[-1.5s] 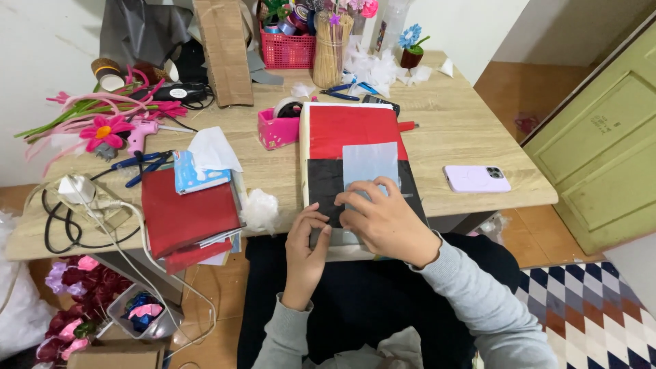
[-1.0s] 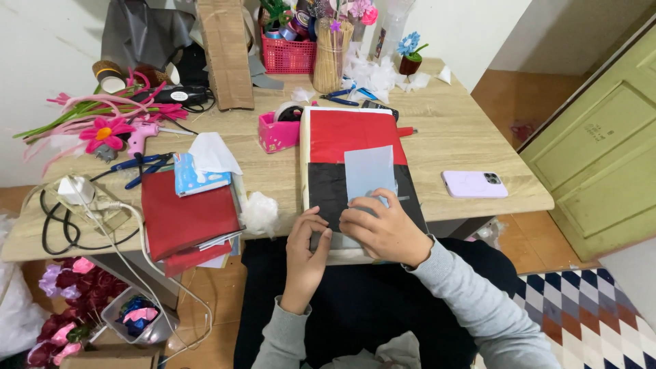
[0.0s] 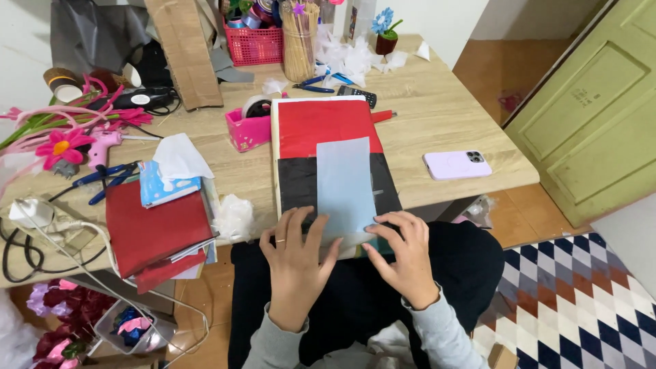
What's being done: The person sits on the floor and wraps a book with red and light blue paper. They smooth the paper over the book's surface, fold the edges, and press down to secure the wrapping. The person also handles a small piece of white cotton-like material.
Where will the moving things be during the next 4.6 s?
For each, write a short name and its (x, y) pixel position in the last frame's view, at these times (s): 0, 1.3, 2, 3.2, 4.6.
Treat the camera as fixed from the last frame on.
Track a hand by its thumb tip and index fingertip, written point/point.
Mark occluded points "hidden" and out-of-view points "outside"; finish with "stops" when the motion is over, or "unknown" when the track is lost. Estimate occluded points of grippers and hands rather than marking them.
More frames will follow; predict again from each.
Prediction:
light blue paper sheet: (345, 189) (358, 189) (356, 189) (338, 187) (329, 183)
left hand: (336, 237)/(323, 220) (359, 228)/(355, 180) (355, 230)/(348, 185) (347, 222)/(355, 195) (342, 216)/(332, 181)
right hand: (365, 243)/(369, 229) (353, 241)/(360, 248) (356, 239)/(361, 248) (361, 241)/(363, 251) (347, 242)/(352, 247)

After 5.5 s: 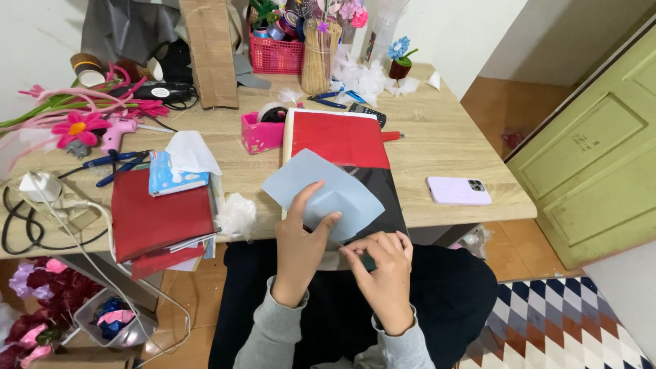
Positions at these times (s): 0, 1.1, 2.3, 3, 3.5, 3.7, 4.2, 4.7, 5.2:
light blue paper sheet: (324, 196) (318, 194) (311, 196) (309, 229) (331, 250) (330, 253) (342, 245) (332, 241) (319, 246)
left hand: (336, 213)/(323, 184) (328, 208)/(316, 187) (319, 204)/(305, 186) (331, 246)/(326, 229) (350, 275)/(353, 276) (351, 277)/(351, 279) (344, 265)/(345, 273) (330, 260)/(332, 270) (318, 253)/(321, 256)
right hand: (343, 248)/(348, 254) (344, 246)/(348, 242) (343, 247)/(350, 239) (348, 270)/(342, 256) (366, 268)/(359, 270) (370, 270)/(365, 275) (357, 277)/(355, 263) (346, 281)/(344, 268) (336, 284)/(332, 270)

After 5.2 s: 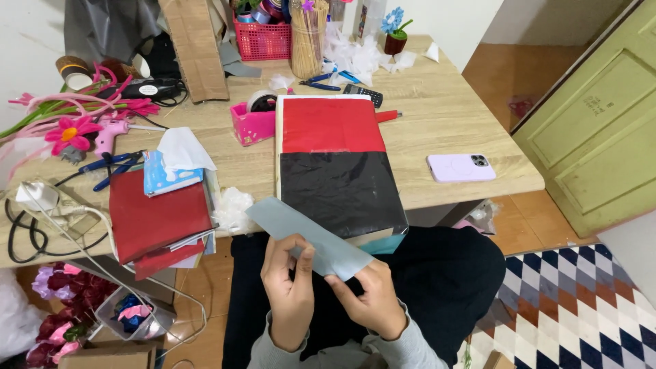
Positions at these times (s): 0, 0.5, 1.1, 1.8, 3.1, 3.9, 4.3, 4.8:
light blue paper sheet: (310, 239) (298, 254) (319, 253) (352, 273) (379, 261) (402, 259) stops
left hand: (308, 247)/(312, 249) (213, 238)/(215, 237) (237, 223)/(235, 213) (238, 231)/(233, 214) (341, 260)/(351, 257) (356, 276)/(360, 265) (363, 282)/(367, 271) (356, 270)/(362, 283)
right hand: (329, 276)/(326, 261) (332, 281)/(330, 272) (370, 272)/(374, 277) (391, 287)/(388, 290) (392, 265)/(396, 234) (395, 267)/(392, 245) (388, 261)/(390, 255) (386, 262)/(391, 256)

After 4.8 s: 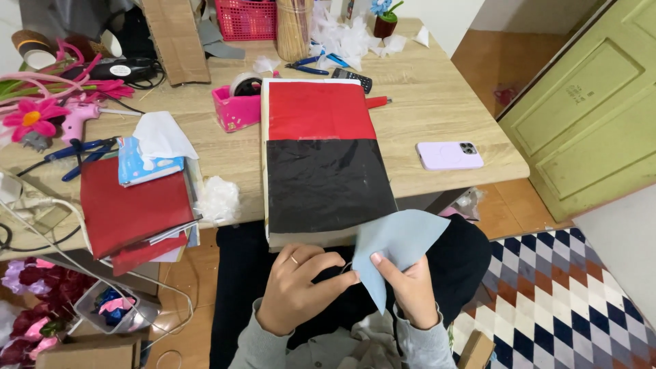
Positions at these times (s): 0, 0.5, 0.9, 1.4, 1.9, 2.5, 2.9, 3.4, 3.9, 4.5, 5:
light blue paper sheet: (395, 250) (385, 253) (364, 259) (370, 259) (361, 261) (358, 265) (355, 267) (349, 265) (373, 259) stops
left hand: (346, 262)/(353, 276) (344, 271)/(347, 273) (316, 254)/(319, 257) (327, 271)/(327, 270) (320, 263)/(326, 266) (304, 258)/(319, 269) (308, 258)/(314, 268) (295, 255)/(308, 265) (230, 256)/(229, 256) (313, 261)/(308, 252) (204, 209)/(190, 205)
right hand: (376, 253)/(381, 246) (356, 282)/(362, 254) (348, 290)/(355, 253) (350, 292)/(350, 259) (349, 292)/(351, 252) (345, 296)/(345, 257) (339, 299)/(338, 266) (337, 295)/(335, 259) (355, 288)/(362, 249) (353, 292)/(357, 262) (355, 291)/(358, 257)

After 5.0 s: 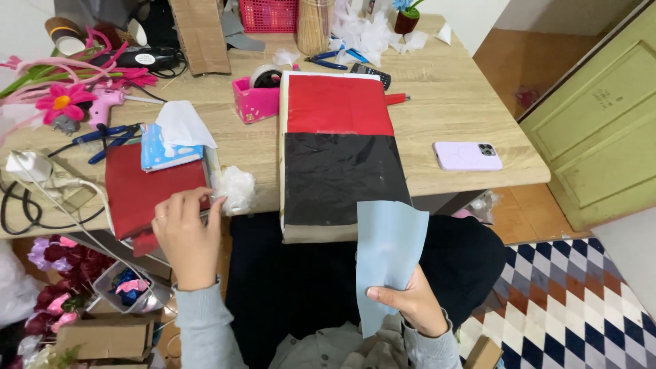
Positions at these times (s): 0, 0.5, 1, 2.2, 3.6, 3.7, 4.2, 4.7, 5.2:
left hand: (223, 197)/(209, 193) (241, 202)/(227, 193) (243, 204)/(228, 193) (246, 211)/(242, 202) (218, 174)/(225, 180) (216, 176)/(220, 184) (214, 197)/(225, 192) (220, 198)/(242, 190) (230, 204)/(227, 208)

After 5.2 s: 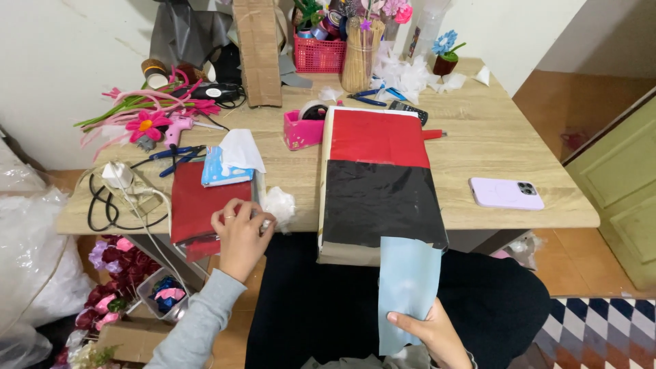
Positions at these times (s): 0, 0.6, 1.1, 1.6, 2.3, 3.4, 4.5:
light blue paper sheet: (408, 291) (406, 294) (411, 295) (410, 298) (395, 298) (381, 299) (204, 256)
left hand: (272, 221)/(268, 225) (275, 227)/(266, 208) (280, 235)/(265, 207) (282, 228)/(278, 209) (246, 247)/(259, 246) (231, 257)/(232, 253) (208, 276)/(208, 259)
right hand: (389, 308)/(398, 280) (388, 311)/(395, 281) (391, 312)/(403, 280) (391, 314)/(399, 284) (374, 317)/(387, 282) (363, 321)/(368, 291) (194, 278)/(204, 237)

